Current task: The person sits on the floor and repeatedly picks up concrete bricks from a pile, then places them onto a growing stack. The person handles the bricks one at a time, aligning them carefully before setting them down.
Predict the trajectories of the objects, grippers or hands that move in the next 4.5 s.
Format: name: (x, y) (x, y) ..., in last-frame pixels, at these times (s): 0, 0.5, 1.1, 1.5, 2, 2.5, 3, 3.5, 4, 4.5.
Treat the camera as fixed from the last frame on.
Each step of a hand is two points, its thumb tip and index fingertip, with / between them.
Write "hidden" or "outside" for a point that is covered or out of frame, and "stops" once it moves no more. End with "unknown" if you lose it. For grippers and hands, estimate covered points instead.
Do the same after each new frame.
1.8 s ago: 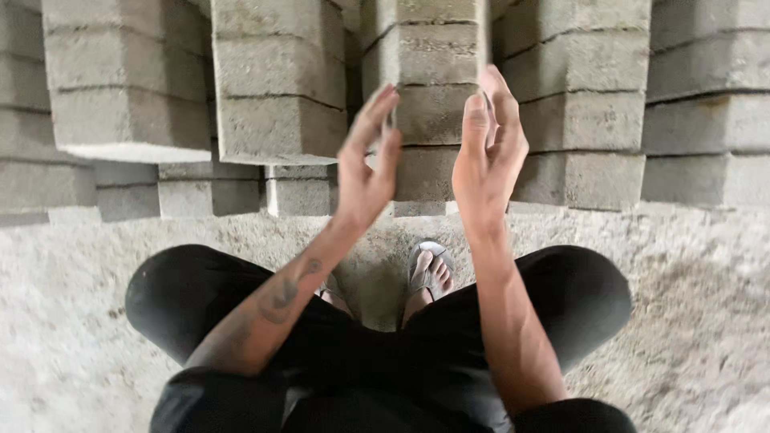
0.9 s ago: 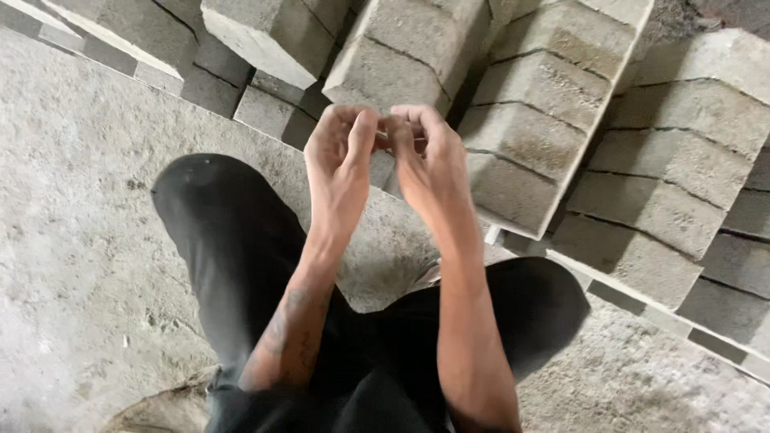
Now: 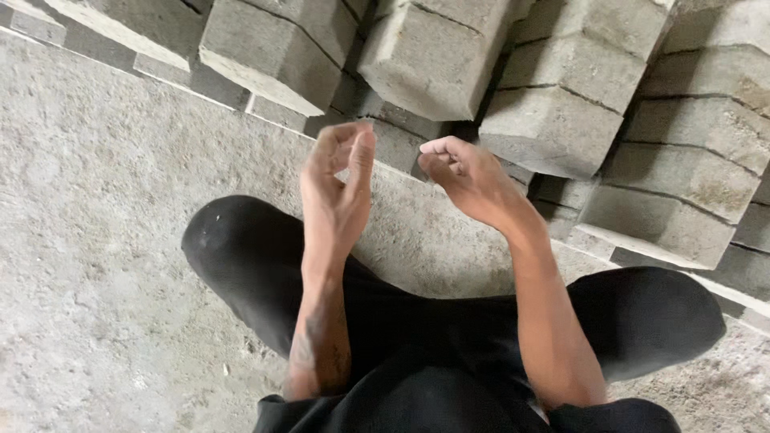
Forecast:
gray hexagonal concrete brick: (269, 63) (269, 63) (269, 63) (269, 63) (269, 63) (269, 63) (289, 68) (288, 70) (289, 68) (331, 117)
left hand: (363, 133)/(369, 133) (308, 104)/(320, 118) (343, 120)/(350, 125) (369, 146)/(370, 151) (370, 137)/(373, 138) (212, 7)/outside outside/(211, 5) outside/(214, 5) (214, 1)/outside (296, 81)/(259, 68)
right hand: (419, 157)/(420, 155) (324, 117)/(339, 121) (336, 127)/(346, 141) (399, 159)/(399, 156) (376, 159)/(389, 160) (277, 62)/(359, 71) (260, 50)/(343, 79) (266, 55)/(311, 78) (264, 51)/(316, 73) (323, 88)/(387, 113)

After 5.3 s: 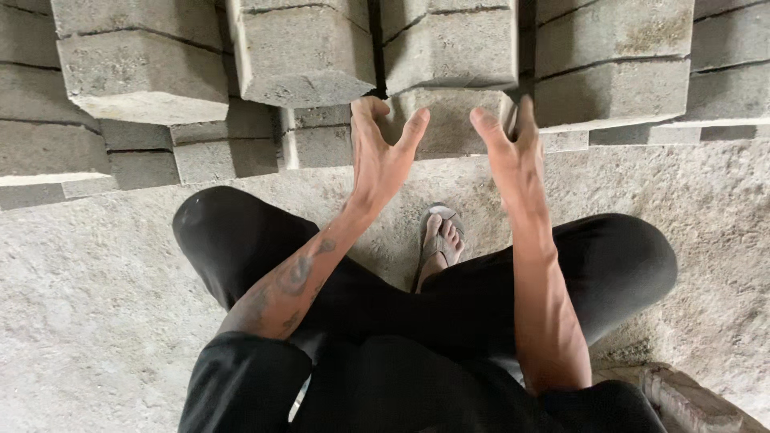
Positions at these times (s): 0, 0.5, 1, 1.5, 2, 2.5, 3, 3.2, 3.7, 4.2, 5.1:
left hand: (425, 113)/(385, 111) (435, 115)/(401, 115) (436, 110)/(405, 110) (437, 106)/(404, 100) (431, 107)/(390, 81) (441, 113)/(394, 82) (442, 108)/(395, 81) (444, 104)/(393, 78) (437, 100)/(392, 79) (399, 86)/(395, 80) (243, 161)/(235, 176)
right hand: (476, 101)/(519, 100) (494, 93)/(535, 71) (496, 87)/(530, 66) (491, 81)/(531, 63) (488, 84)/(526, 85) (490, 84)/(529, 88) (492, 83)/(527, 89) (492, 77)/(523, 90) (494, 74)/(521, 84) (474, 61)/(467, 39) (238, 157)/(258, 152)

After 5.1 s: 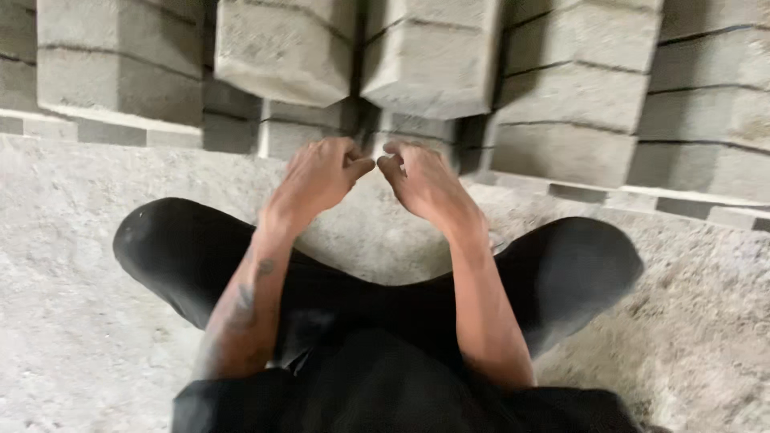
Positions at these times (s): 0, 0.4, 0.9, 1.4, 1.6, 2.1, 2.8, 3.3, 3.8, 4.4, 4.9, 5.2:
gray hexagonal concrete brick: (120, 89) (120, 89) (120, 89) (120, 89) (120, 89) (120, 89) (153, 96) (153, 100) (202, 137) (384, 155) (415, 135) (417, 129)
left hand: (373, 160)/(355, 171) (228, 145)/(235, 158) (149, 160)/(168, 175) (135, 136)/(161, 146) (112, 137)/(138, 145) (35, 88)/(63, 89) (34, 52)/(64, 71) (14, 48)/(20, 50) (98, 124)/(92, 123) (349, 149)/(315, 143) (390, 128)/(352, 121) (381, 123)/(349, 123)
right hand: (381, 157)/(383, 153) (323, 149)/(326, 157) (220, 162)/(234, 165) (130, 127)/(195, 141) (164, 140)/(183, 144) (135, 135)/(172, 116) (64, 93)/(187, 98) (78, 90)/(211, 96) (168, 131)/(214, 130) (398, 150)/(421, 181) (435, 133)/(443, 143) (442, 124)/(444, 136)

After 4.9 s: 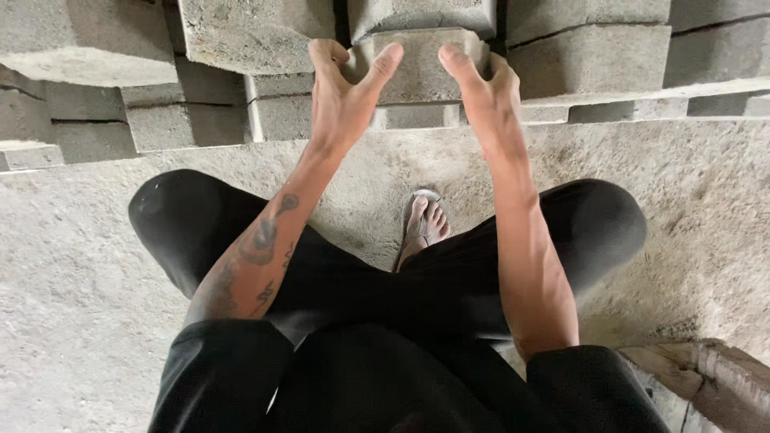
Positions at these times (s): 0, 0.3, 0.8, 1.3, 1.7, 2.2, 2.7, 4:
gray hexagonal concrete brick: (419, 67) (420, 58) (427, 54) (425, 51) (424, 51) (423, 56) (418, 49) (425, 54)
left hand: (393, 55)/(347, 60) (382, 51)/(345, 64) (390, 45)/(353, 54) (390, 47)/(359, 51) (389, 49)/(360, 57) (389, 50)/(358, 63) (389, 44)/(356, 25) (352, 17)/outside
right hand: (446, 50)/(452, 69) (452, 39)/(452, 59) (466, 32)/(463, 57) (459, 14)/(486, 35) (464, 22)/(464, 51) (467, 8)/(452, 45) (464, 12)/(498, 18) outside

